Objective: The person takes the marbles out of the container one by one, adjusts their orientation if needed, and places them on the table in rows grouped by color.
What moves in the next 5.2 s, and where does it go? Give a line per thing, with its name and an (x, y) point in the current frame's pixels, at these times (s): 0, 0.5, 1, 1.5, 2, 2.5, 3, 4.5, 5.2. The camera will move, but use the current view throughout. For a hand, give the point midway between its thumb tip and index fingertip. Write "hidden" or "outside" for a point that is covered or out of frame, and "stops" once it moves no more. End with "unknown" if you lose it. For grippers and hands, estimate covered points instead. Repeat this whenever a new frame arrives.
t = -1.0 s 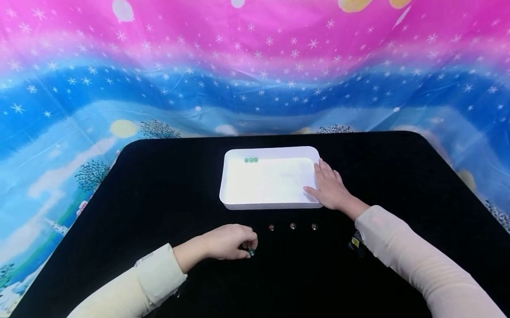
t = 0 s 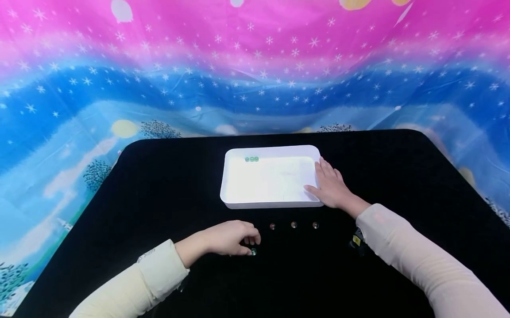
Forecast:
left hand: (257, 251) (258, 229) (253, 201) (247, 179) (248, 167) (248, 163) stops

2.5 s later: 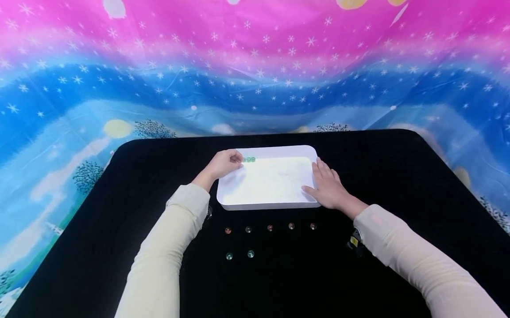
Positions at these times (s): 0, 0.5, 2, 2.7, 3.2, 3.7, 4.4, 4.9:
green glass marble: (244, 160) (244, 160) (243, 159) (242, 160) (246, 159) (250, 166) (252, 183) (259, 200)
left hand: (245, 163) (244, 160) (245, 159) (246, 162) (250, 160) (254, 168) (256, 184) (262, 200)

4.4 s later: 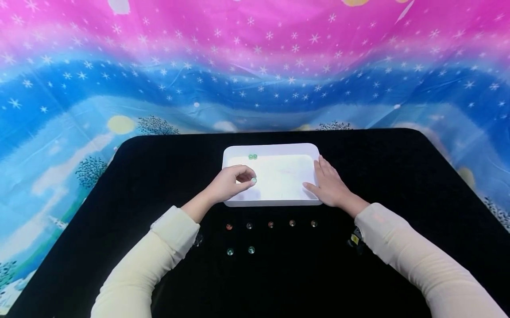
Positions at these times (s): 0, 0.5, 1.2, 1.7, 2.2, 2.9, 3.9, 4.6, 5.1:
green glass marble: (253, 180) (260, 197) (264, 222) (268, 239) (271, 249) stops
left hand: (258, 181) (264, 198) (268, 225) (272, 241) (273, 252) (274, 254) (275, 244) (262, 192) (252, 176)

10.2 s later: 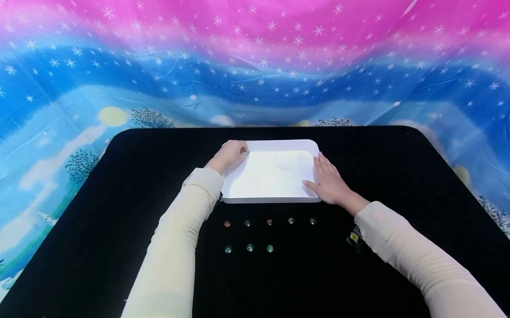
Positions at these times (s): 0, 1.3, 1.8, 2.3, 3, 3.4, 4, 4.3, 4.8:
green glass marble: (244, 153) (251, 156) (257, 173) (271, 203) (286, 238) (289, 245) stops
left hand: (249, 154) (254, 157) (262, 175) (275, 205) (289, 241) (293, 248) (293, 250) (293, 242) (280, 214)

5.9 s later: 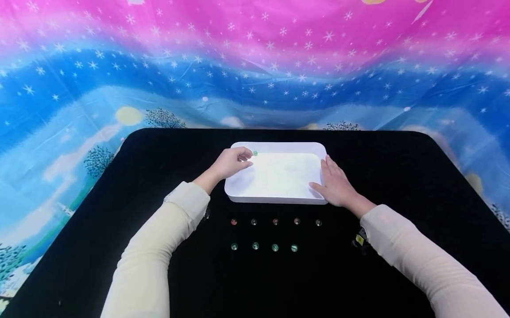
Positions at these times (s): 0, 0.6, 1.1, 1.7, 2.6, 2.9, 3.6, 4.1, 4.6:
green glass marble: (255, 153) (255, 153) (255, 153) (254, 152) (252, 150) (258, 155) (268, 174) (280, 186) (293, 206)
left hand: (255, 160) (258, 154) (258, 152) (257, 153) (256, 153) (262, 156) (273, 175) (284, 188) (299, 207)

